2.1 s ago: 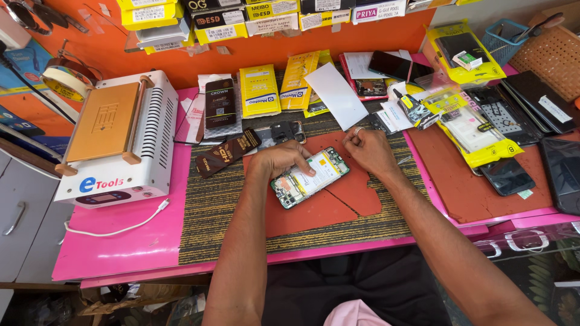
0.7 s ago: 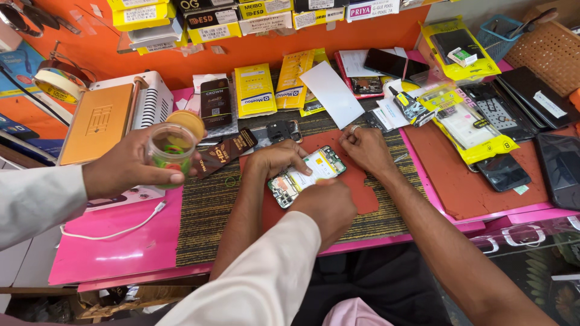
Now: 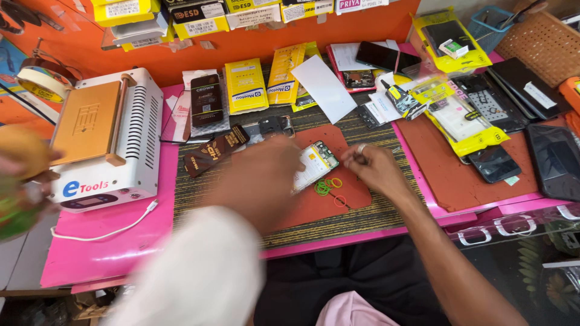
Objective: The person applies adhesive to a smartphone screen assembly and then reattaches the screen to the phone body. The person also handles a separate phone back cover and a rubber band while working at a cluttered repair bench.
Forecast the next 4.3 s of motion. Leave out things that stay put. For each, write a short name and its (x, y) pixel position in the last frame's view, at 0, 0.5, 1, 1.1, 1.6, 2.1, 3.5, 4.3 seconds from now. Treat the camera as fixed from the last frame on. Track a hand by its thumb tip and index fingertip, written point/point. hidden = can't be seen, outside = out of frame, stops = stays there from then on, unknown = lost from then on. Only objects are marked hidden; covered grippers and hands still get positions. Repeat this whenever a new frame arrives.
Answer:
opened smartphone with exposed battery: (307, 168) (299, 172) (299, 171) (299, 170) (304, 159) (293, 163) (307, 154) (308, 162)
left hand: (300, 167)/(304, 159) (300, 168)/(305, 161) (299, 168)/(304, 157) (299, 166)/(305, 157) (301, 157)/(312, 146) (292, 160)/(301, 150) (305, 155)/(314, 137) (304, 161)/(317, 145)
right hand: (348, 163)/(345, 159) (341, 184)/(341, 182) (331, 176)/(332, 172) (335, 167)/(336, 163) (331, 156)/(329, 155) (325, 187)/(321, 181) (321, 161)/(316, 153) (348, 137)/(344, 132)

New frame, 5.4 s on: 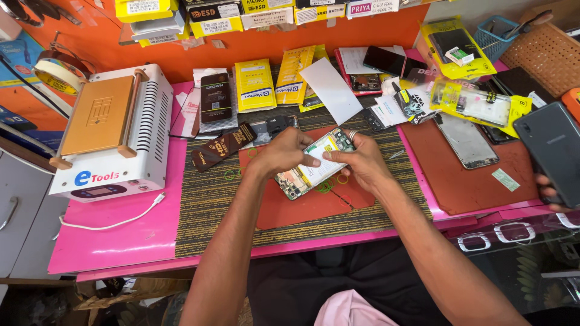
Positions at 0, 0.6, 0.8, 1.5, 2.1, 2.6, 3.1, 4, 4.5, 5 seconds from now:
opened smartphone with exposed battery: (314, 164) (304, 140) (312, 131) (317, 156) (312, 163) (290, 163) (293, 167) (304, 168) (307, 166) (302, 169)
bunch of green rubber bands: (324, 186) (324, 186) (324, 186) (324, 186) (324, 186) (322, 187) (338, 177) (367, 159) stops
left hand: (317, 165)/(320, 153) (303, 136)/(304, 132) (310, 127)/(310, 121) (315, 156)/(322, 140) (317, 159)/(322, 152) (294, 158)/(296, 147) (296, 165)/(299, 144) (299, 165)/(306, 143) (311, 189)/(309, 146) (312, 186)/(305, 144)
right hand: (326, 155)/(329, 141) (363, 161)/(363, 163) (383, 141)/(373, 135) (340, 143)/(332, 139) (342, 137)/(350, 126) (321, 188)/(323, 164) (327, 188)/(322, 186) (342, 197)/(339, 188) (354, 198)/(347, 195) (349, 205)/(349, 196)

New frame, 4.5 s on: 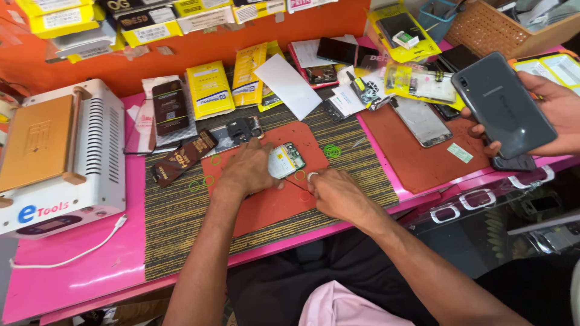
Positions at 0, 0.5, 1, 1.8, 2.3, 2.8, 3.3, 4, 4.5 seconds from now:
opened smartphone with exposed battery: (272, 168) (267, 172) (268, 172) (265, 174) (267, 174) (261, 171) (267, 174) (263, 176) (261, 177)
small black speaker cover: (255, 127) (255, 127) (255, 127) (255, 127) (255, 127) (255, 127) (255, 127) (255, 127) (241, 135)
left hand: (278, 191)/(271, 148) (280, 188)/(267, 147) (277, 156)/(263, 148) (266, 148)/(259, 150) (273, 169)/(263, 153) (282, 189)/(261, 153) (240, 143)/(236, 134) (231, 143)/(233, 138) (236, 136)/(236, 131)
right hand: (322, 194)/(315, 191) (318, 201)/(317, 193) (316, 190)/(315, 190) (298, 184)/(302, 182) (332, 142)/(333, 140) (285, 185)/(273, 143) (285, 185)/(277, 147) (282, 186)/(277, 149) (283, 177)/(279, 148)

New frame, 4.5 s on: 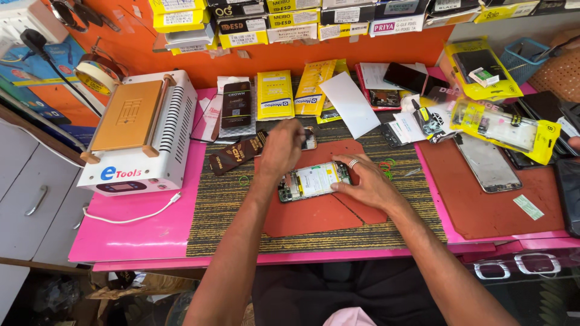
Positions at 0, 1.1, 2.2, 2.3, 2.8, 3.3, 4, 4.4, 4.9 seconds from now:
opened smartphone with exposed battery: (314, 181) (323, 174) (375, 182) (346, 181) (334, 179) (343, 182) (340, 180) stops
small black speaker cover: (304, 138) (348, 167) (394, 177) (370, 175) (358, 169) (368, 178) stops
left hand: (299, 138)/(301, 133) (328, 170)/(327, 160) (387, 178)/(388, 166) (360, 176)/(357, 165) (348, 171)/(342, 159) (356, 175)/(350, 165) (364, 201)/(361, 167) stops
right hand: (334, 186)/(336, 156) (353, 174)/(349, 151) (404, 185)/(398, 165) (374, 180)/(369, 159) (359, 173)/(354, 152) (368, 182)/(363, 163) (368, 182)/(365, 163) (369, 184)/(365, 165) (375, 181)/(369, 165)

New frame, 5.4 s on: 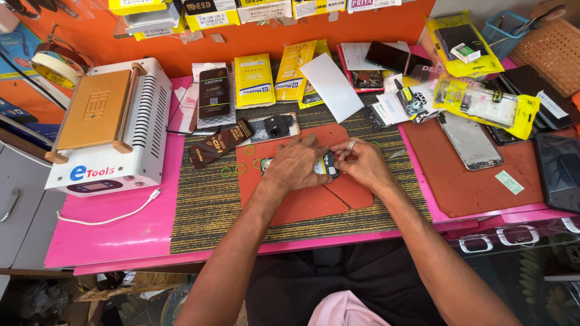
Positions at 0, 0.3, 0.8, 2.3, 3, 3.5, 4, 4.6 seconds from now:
black motherboard cover with camera cutout: (277, 126) (277, 126) (277, 126) (266, 157) (275, 176) (276, 175) (277, 176) (279, 182)
left hand: (327, 186)/(324, 153) (328, 184)/(324, 150) (327, 189)/(321, 153) (264, 156)/(263, 141) (275, 179)/(272, 159) (276, 181)/(272, 156) (278, 192)/(274, 158) (282, 205)/(271, 170)
right hand: (338, 165)/(332, 151) (339, 164)/(333, 149) (341, 158)/(336, 147) (342, 157)/(338, 146) (342, 158)/(338, 147) (342, 159)/(338, 147) (343, 159)/(338, 147) (321, 190)/(317, 150)

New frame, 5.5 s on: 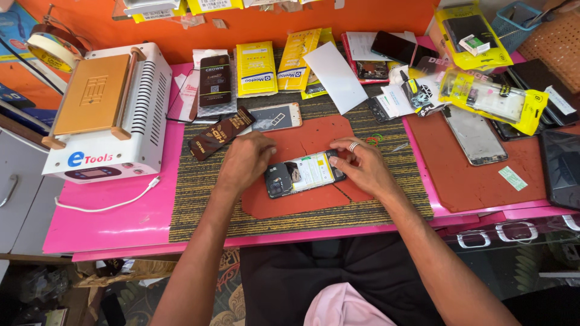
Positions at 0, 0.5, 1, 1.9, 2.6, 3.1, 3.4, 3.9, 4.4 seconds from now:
left hand: (274, 152)/(275, 145) (285, 142)/(280, 139) (282, 141)/(276, 142) (273, 135)/(268, 133) (273, 135)/(269, 133) (272, 133)/(270, 129) (271, 133)/(270, 129) (273, 136)/(268, 131) (275, 127)/(275, 124)
right hand: (332, 162)/(332, 147) (337, 156)/(334, 146) (337, 156)/(334, 149) (380, 107)/(376, 106) (562, 40)/(558, 45) (556, 63)/(549, 65) (530, 79)/(526, 82) (504, 91)/(504, 93) outside

